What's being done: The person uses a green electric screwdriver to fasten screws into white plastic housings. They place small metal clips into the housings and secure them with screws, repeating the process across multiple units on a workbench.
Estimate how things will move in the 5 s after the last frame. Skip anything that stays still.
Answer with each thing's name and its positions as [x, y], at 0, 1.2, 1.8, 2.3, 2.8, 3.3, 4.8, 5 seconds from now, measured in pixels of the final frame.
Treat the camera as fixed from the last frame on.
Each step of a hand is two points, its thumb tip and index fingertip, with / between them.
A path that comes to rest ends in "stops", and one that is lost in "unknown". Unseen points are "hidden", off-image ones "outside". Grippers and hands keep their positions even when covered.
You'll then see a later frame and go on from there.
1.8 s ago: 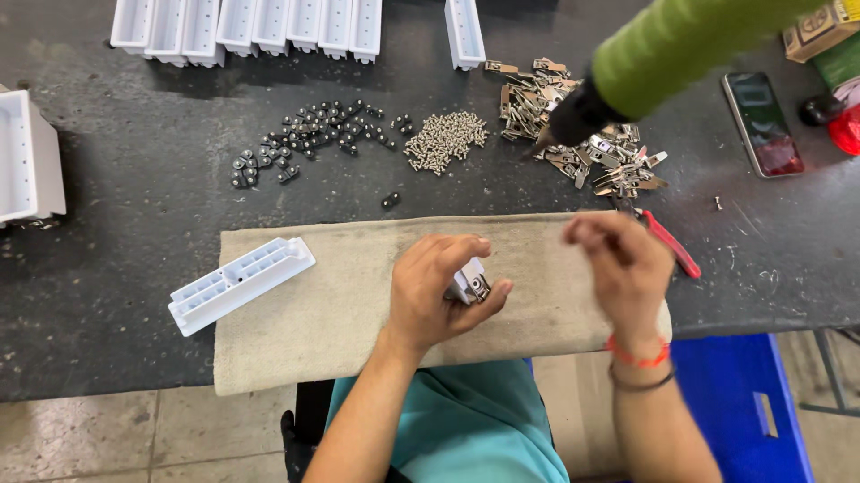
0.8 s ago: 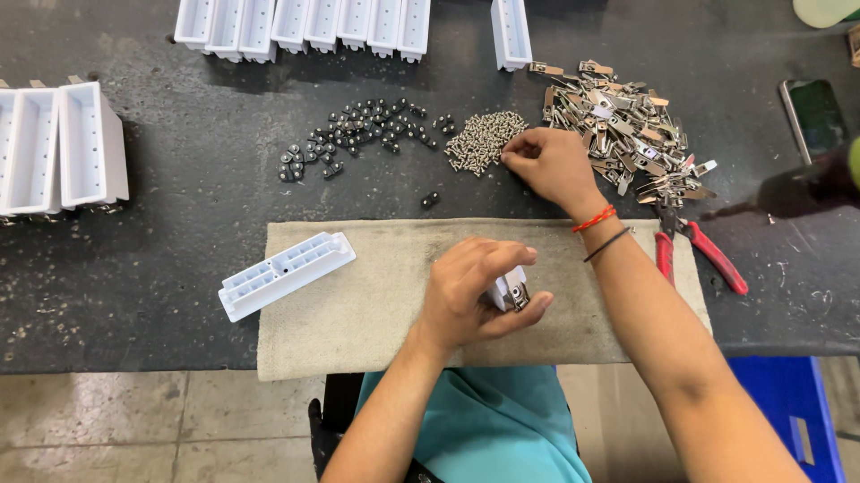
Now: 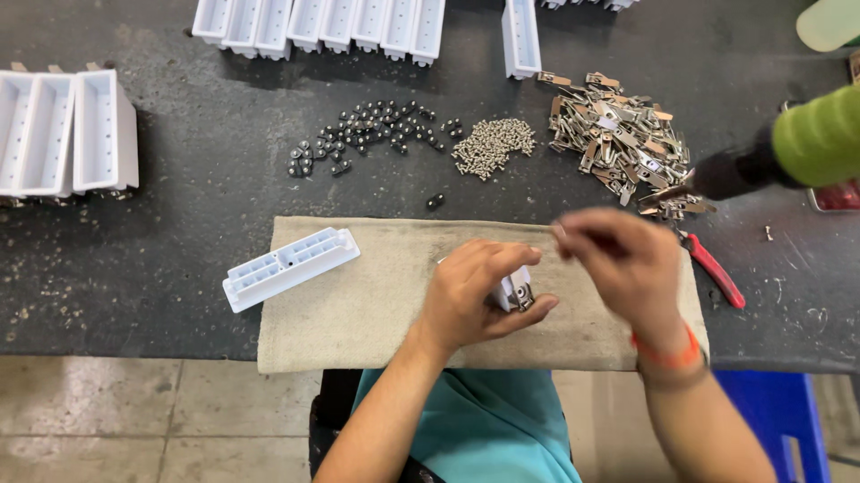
green electric screwdriver: [806, 142] [806, 142] [806, 142] [806, 142] [756, 179] [718, 310] [747, 344] [749, 333]
white plastic housing with metal clip: [512, 287] [513, 285] [514, 281] [521, 278] [515, 280] [517, 284] [531, 283] [534, 282]
small silver screw: [555, 231] [532, 285] [530, 281] hidden hidden hidden hidden hidden
left hand: [552, 299]/[530, 253] [549, 298]/[541, 247] [548, 292]/[538, 242] [560, 285]/[541, 240] [559, 286]/[537, 243] [556, 292]/[539, 245] [569, 294]/[552, 246] [572, 294]/[553, 247]
right hand: [559, 235]/[558, 223] [550, 308]/[538, 291] [546, 303]/[538, 286] [588, 279]/[577, 260] [733, 145]/[750, 105] [736, 311]/[746, 278] [721, 342]/[727, 308] [716, 328]/[759, 285]

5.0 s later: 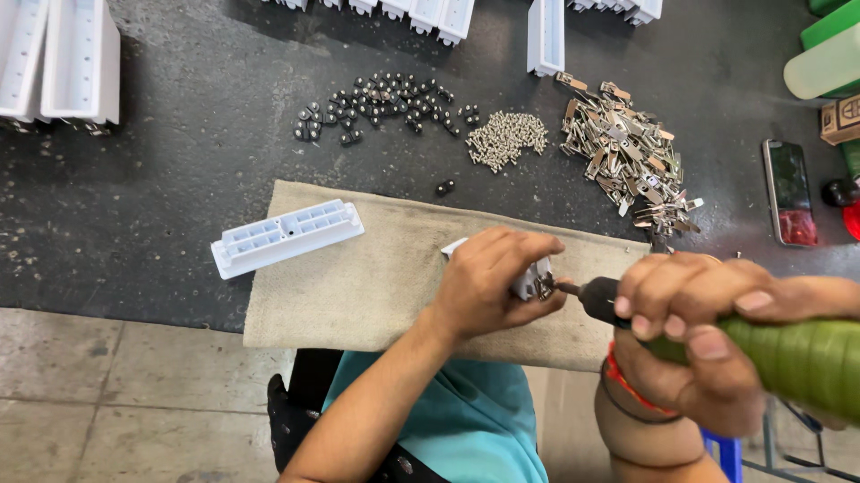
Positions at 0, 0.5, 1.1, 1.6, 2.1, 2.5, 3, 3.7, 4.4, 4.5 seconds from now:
green electric screwdriver: [759, 349] [760, 321] outside outside outside [761, 283] [748, 256] outside stops
white plastic housing with metal clip: [529, 279] [526, 279] [503, 292] [517, 264] [496, 259] [504, 262] [511, 263] [500, 261] [475, 263] [472, 262]
left hand: [564, 295]/[554, 246] [560, 290]/[553, 245] [552, 310]/[531, 259] [514, 279]/[517, 219] [536, 275]/[510, 228] [542, 278]/[519, 228] [553, 279]/[524, 230] [538, 275]/[513, 226] [513, 278]/[487, 230] [510, 277]/[484, 229]
right hand: [709, 340]/[755, 304] [706, 312]/[748, 270] [579, 264]/[553, 239] [521, 278]/[564, 241] [858, 111]/outside [732, 288]/[715, 257] [682, 260]/[687, 228] [665, 128]/[658, 124] [563, 158]/[582, 162] [565, 154]/[581, 156]

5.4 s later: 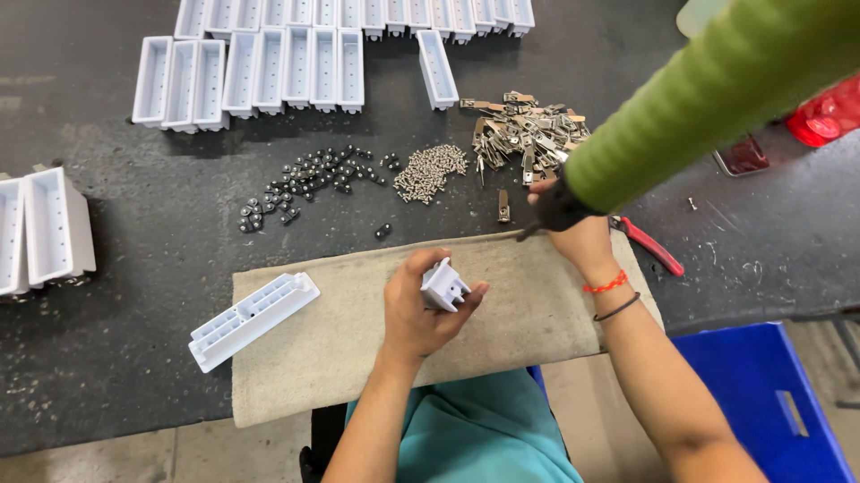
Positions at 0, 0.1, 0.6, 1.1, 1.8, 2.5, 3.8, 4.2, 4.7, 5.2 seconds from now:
white plastic housing with metal clip: [443, 284] [445, 285] [447, 288] [454, 289] [458, 288] [457, 300] [463, 301] [461, 300] [465, 295] [466, 293]
small metal clip: [504, 205] [504, 205] [484, 227] [490, 224] [466, 298] [465, 306] [473, 309] [472, 307] [476, 301] [476, 300]
small silver screw: hidden hidden hidden hidden hidden hidden [492, 244] [469, 298] [472, 291] hidden
left hand: [486, 288]/[443, 254] [486, 288]/[444, 255] [488, 290]/[447, 256] [494, 290]/[453, 254] [480, 301]/[459, 257] [495, 298]/[464, 258] [503, 300]/[475, 263] [505, 301]/[472, 255] [506, 296]/[474, 248] [509, 289]/[478, 254]
right hand: [527, 196]/[530, 188] [516, 206]/[528, 199] [494, 228]/[503, 218] [502, 247]/[506, 233] [470, 307]/[473, 291] [498, 293]/[486, 280] [500, 249]/[498, 241] [491, 309]/[475, 293] [489, 296]/[476, 284] [656, 142]/[661, 110]

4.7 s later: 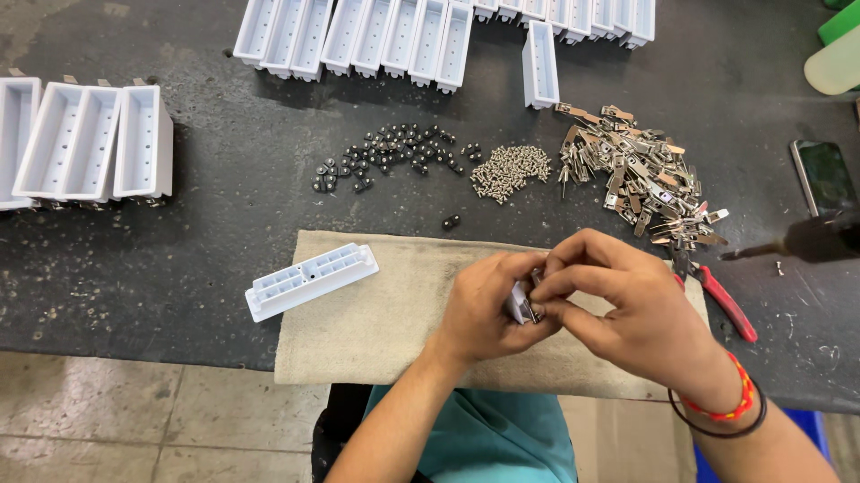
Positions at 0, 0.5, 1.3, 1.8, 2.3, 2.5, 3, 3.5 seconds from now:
green electric screwdriver: [830, 239] [830, 239] [740, 340] [754, 343] [773, 354] [773, 349] [762, 282] [793, 243]
white plastic housing with metal clip: [520, 302] [523, 300] [527, 301] [538, 306] [549, 312] [550, 313] [543, 299] [531, 279]
small metal clip: [531, 311] [533, 310] [538, 310] [551, 315] [575, 322] [576, 322] [560, 308] [546, 287]
left hand: [561, 312]/[543, 257] [568, 307]/[548, 264] [568, 313]/[551, 264] [580, 317]/[560, 271] [606, 326]/[579, 280] [609, 323]/[582, 282] [595, 311]/[570, 259] [561, 303]/[537, 244]
right hand: [548, 310]/[539, 295] [803, 196]/[823, 163] [808, 351]/[804, 308] [800, 358]/[828, 302] [832, 380]/outside [827, 371]/[851, 326] [802, 272]/[807, 215] [850, 231]/[807, 196]

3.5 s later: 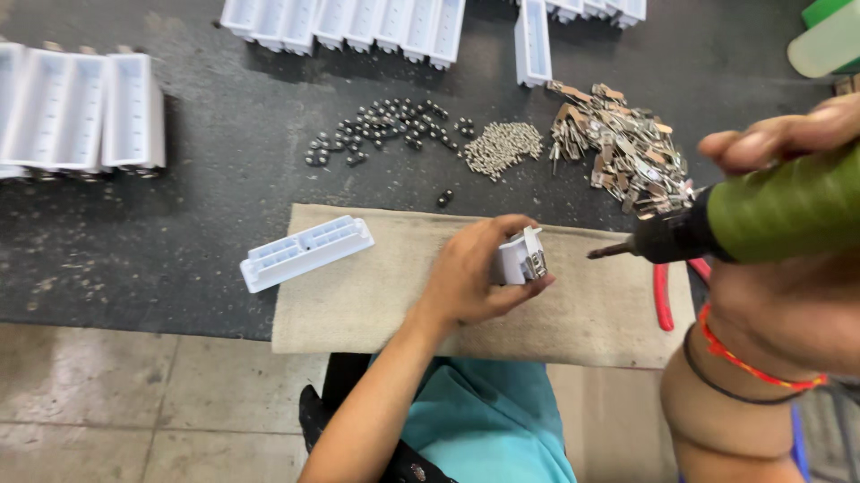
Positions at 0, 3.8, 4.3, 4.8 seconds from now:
green electric screwdriver: [773, 215] [649, 161] stops
white plastic housing with metal clip: [521, 256] [116, 103] stops
white plastic housing: [532, 40] [532, 40] [532, 40] [519, 20]
right hand: [826, 202]/[788, 169] [752, 264]/[736, 259] [563, 251]/[562, 244] [555, 261]/[550, 253]

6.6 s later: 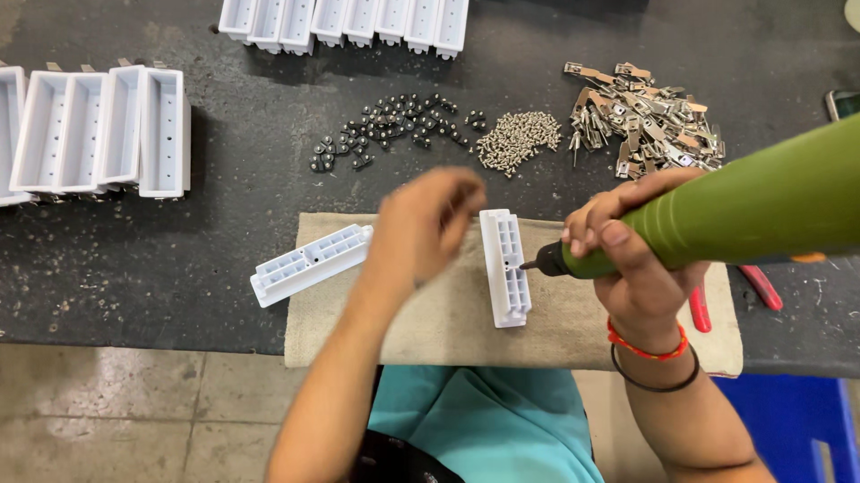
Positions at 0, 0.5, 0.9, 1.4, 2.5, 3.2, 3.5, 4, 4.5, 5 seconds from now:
green electric screwdriver: [719, 215] [718, 229] [704, 229] [717, 213] [724, 224] [727, 225] [722, 228] [724, 229] [724, 228] [731, 228]
small black plastic part: [457, 196] [462, 199] [469, 191] [489, 189] [506, 263] [506, 259] [506, 263] [504, 260] [508, 260] [505, 253]
left hand: [472, 206]/[474, 191] [464, 200]/[455, 188] [464, 196]/[461, 189] [486, 201]/[485, 189] [495, 281]/[501, 265] [503, 270]/[502, 254] [504, 266]/[502, 254] [504, 269]/[501, 249] [505, 267]/[497, 260] [495, 255]/[487, 248]
right hand: [613, 225]/[636, 202] [622, 232]/[646, 215] [604, 233]/[630, 212] [609, 221]/[641, 198] [641, 222]/[668, 208] [632, 228]/[661, 212] [636, 227]/[662, 211] [636, 232]/[662, 216] [642, 229]/[667, 212] [655, 244]/[675, 212]

